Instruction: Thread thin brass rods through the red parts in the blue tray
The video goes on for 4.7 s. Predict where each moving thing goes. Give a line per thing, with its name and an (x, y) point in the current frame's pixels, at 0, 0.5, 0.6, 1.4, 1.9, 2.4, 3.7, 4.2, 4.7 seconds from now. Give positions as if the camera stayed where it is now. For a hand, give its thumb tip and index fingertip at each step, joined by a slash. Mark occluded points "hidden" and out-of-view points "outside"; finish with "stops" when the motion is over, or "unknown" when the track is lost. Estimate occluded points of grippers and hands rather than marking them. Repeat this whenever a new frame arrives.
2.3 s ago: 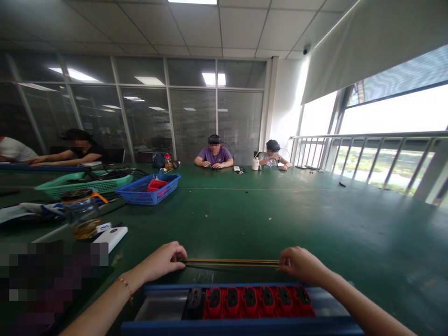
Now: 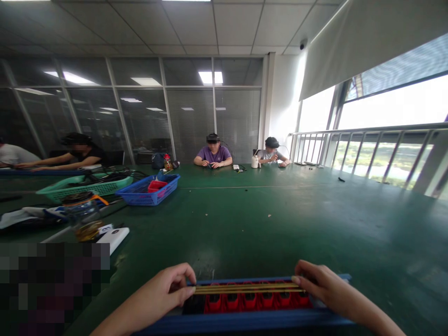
thin brass rod: (245, 285) (248, 281) (252, 273) (230, 253) (232, 255) (232, 255) (234, 256) (229, 255) (233, 250)
thin brass rod: (245, 288) (250, 287) (255, 287) (250, 288) (252, 284) (237, 255) (234, 258) (229, 256) (233, 251)
thin brass rod: (245, 291) (251, 292) (256, 291) (251, 292) (246, 292) (246, 292) (234, 261) (228, 257) (231, 252)
left hand: (195, 288)/(195, 289) (195, 289)/(195, 290) (195, 289)/(196, 288) (189, 288)/(182, 297) (188, 280)/(190, 286) (184, 254)/(186, 260) (194, 264)/(193, 258) (187, 256)/(193, 260) (188, 257)/(191, 257)
right hand: (295, 277)/(299, 284) (302, 273)/(310, 283) (312, 255)/(318, 272) (274, 253)/(274, 254) (279, 245)/(276, 247) (316, 279)/(308, 269) (278, 263)/(284, 264) (274, 255)/(264, 253) (283, 253)/(280, 254)

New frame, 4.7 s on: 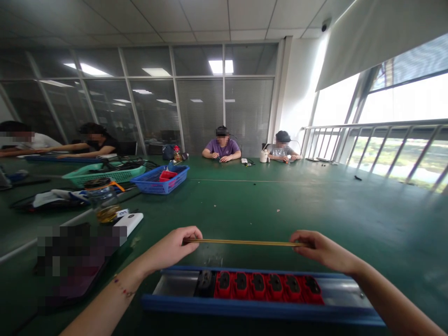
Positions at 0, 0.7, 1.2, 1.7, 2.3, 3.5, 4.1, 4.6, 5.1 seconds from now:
thin brass rod: (244, 242) (256, 275) (261, 275) (272, 239) (234, 244) (243, 243) stops
thin brass rod: (244, 243) (256, 278) (261, 279) (266, 280) (262, 279) (245, 245) (244, 244) stops
thin brass rod: (244, 244) (257, 282) (261, 284) (265, 285) (264, 283) (250, 281) (258, 245) (242, 246) (241, 246)
left hand: (200, 244)/(202, 245) (206, 273)/(207, 271) (207, 274)/(210, 273) (204, 270)/(205, 267) (200, 273)/(196, 281) (206, 244)/(206, 243) (202, 241)/(201, 243) (201, 245)/(203, 243) (198, 245)/(202, 245)
right hand: (295, 249)/(291, 250) (314, 281)/(306, 277) (313, 278)/(319, 284) (328, 235)/(330, 246) (283, 245)/(276, 247) (326, 284)/(331, 296) (313, 244)/(321, 257) (284, 245)/(284, 245) (284, 250)/(276, 247)

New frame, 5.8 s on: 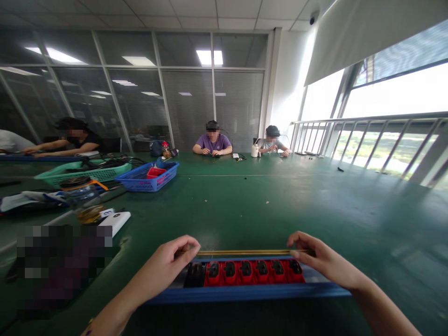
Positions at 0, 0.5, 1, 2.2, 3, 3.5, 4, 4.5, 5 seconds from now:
thin brass rod: (244, 251) (244, 262) (243, 262) (251, 255) (235, 235) (226, 233) (232, 234) stops
thin brass rod: (244, 252) (244, 265) (243, 266) (254, 266) (253, 265) (251, 266) (247, 245) (233, 235) (233, 236)
thin brass rod: (244, 255) (244, 268) (243, 269) (254, 269) (253, 269) (251, 270) (242, 269) (242, 269) (237, 269)
left hand: (199, 250)/(200, 250) (198, 258)/(194, 263) (199, 260)/(195, 266) (198, 262)/(200, 255) (196, 261)/(191, 268) (192, 265)/(191, 271) (185, 232)/(191, 235) (193, 236)/(195, 233) (190, 237)/(191, 236)
right hand: (294, 252)/(290, 249) (291, 260)/(293, 260) (290, 261)/(291, 261) (298, 245)/(302, 255) (276, 238)/(279, 241) (271, 235)/(264, 236) (274, 234)/(265, 232) (286, 233)/(280, 230) (297, 268)/(298, 265)

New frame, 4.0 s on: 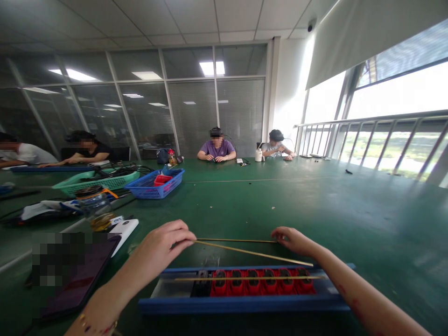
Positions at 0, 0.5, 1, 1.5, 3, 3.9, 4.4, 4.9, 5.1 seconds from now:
thin brass rod: (237, 241) (237, 241) (237, 241) (237, 241) (248, 248) (251, 273) stops
thin brass rod: (253, 253) (239, 242) (239, 243) (239, 242) (248, 250) (251, 276) stops
thin brass rod: (249, 278) (249, 278) (244, 278) (257, 242) (248, 252) (252, 279) stops
left hand: (192, 240)/(197, 242) (199, 243)/(201, 240) (196, 244)/(198, 244) (193, 241)/(198, 244) (197, 254)/(203, 248) (202, 271)/(204, 273) stops
right hand: (281, 241)/(272, 239) (293, 240)/(287, 237) (306, 278)/(308, 274) (313, 240)/(318, 252) (299, 249)/(293, 247) (305, 269)/(303, 271) (303, 268)/(300, 267) (302, 262)/(303, 270) (301, 266)/(313, 281)

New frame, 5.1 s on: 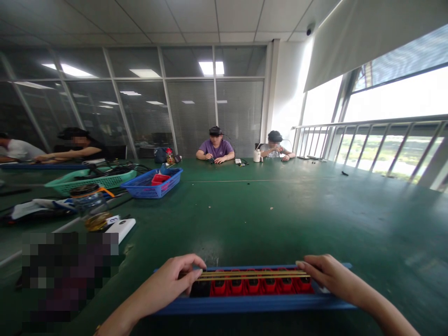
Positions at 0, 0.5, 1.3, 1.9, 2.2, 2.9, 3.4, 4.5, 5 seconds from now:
thin brass rod: (252, 272) (263, 257) (232, 247) (237, 245) (237, 245) (237, 245) (237, 245) (231, 246) (231, 247)
thin brass rod: (252, 274) (261, 274) (254, 274) (257, 257) (244, 246) (237, 248) (236, 246) (231, 248) (231, 248)
thin brass rod: (252, 277) (261, 278) (254, 278) (249, 279) (249, 279) (237, 279) (241, 274) (231, 250) (231, 249)
left hand: (203, 269)/(206, 273) (201, 270)/(204, 259) (195, 272)/(193, 281) (191, 247)/(196, 248) (195, 243)/(196, 246) (194, 248)/(192, 250) (193, 249)/(192, 251) (196, 251)/(196, 251) (190, 252)/(195, 251)
right hand: (300, 266)/(312, 280) (325, 238)/(328, 253) (281, 246)/(275, 248) (280, 247)/(273, 244) (285, 234)/(279, 229) (301, 274)/(309, 274) (307, 265)/(311, 275) (268, 248)/(268, 245) (277, 249)/(268, 247)

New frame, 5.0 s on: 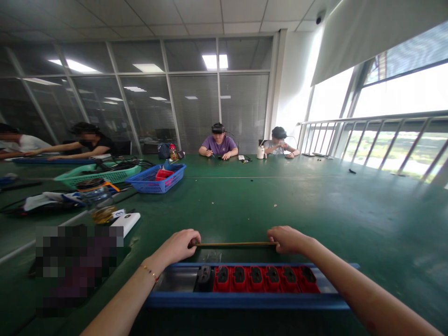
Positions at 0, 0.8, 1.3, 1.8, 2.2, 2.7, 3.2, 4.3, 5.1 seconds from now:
thin brass rod: (234, 244) (243, 233) (251, 260) (256, 268) (257, 268) (269, 252) (255, 242) (241, 241) (241, 241)
thin brass rod: (234, 245) (243, 234) (251, 262) (256, 271) (257, 271) (266, 272) (260, 273) (253, 251) (242, 243)
thin brass rod: (234, 245) (243, 235) (250, 264) (256, 274) (259, 273) (266, 275) (261, 275) (254, 275) (246, 275)
left hand: (194, 247)/(199, 246) (197, 229)/(200, 225) (205, 255)/(201, 259) (207, 267)/(206, 270) (208, 269)/(207, 272) (208, 269)/(209, 256) (199, 262)/(195, 272) (189, 238)/(191, 235) (200, 242)/(200, 241)
right hand: (282, 247)/(272, 244) (290, 239)/(286, 243) (301, 263)/(304, 266) (305, 270)/(309, 270) (307, 269)/(318, 281) (329, 231)/(333, 246) (301, 242)/(303, 245) (286, 238)/(279, 233) (319, 279)/(317, 275)

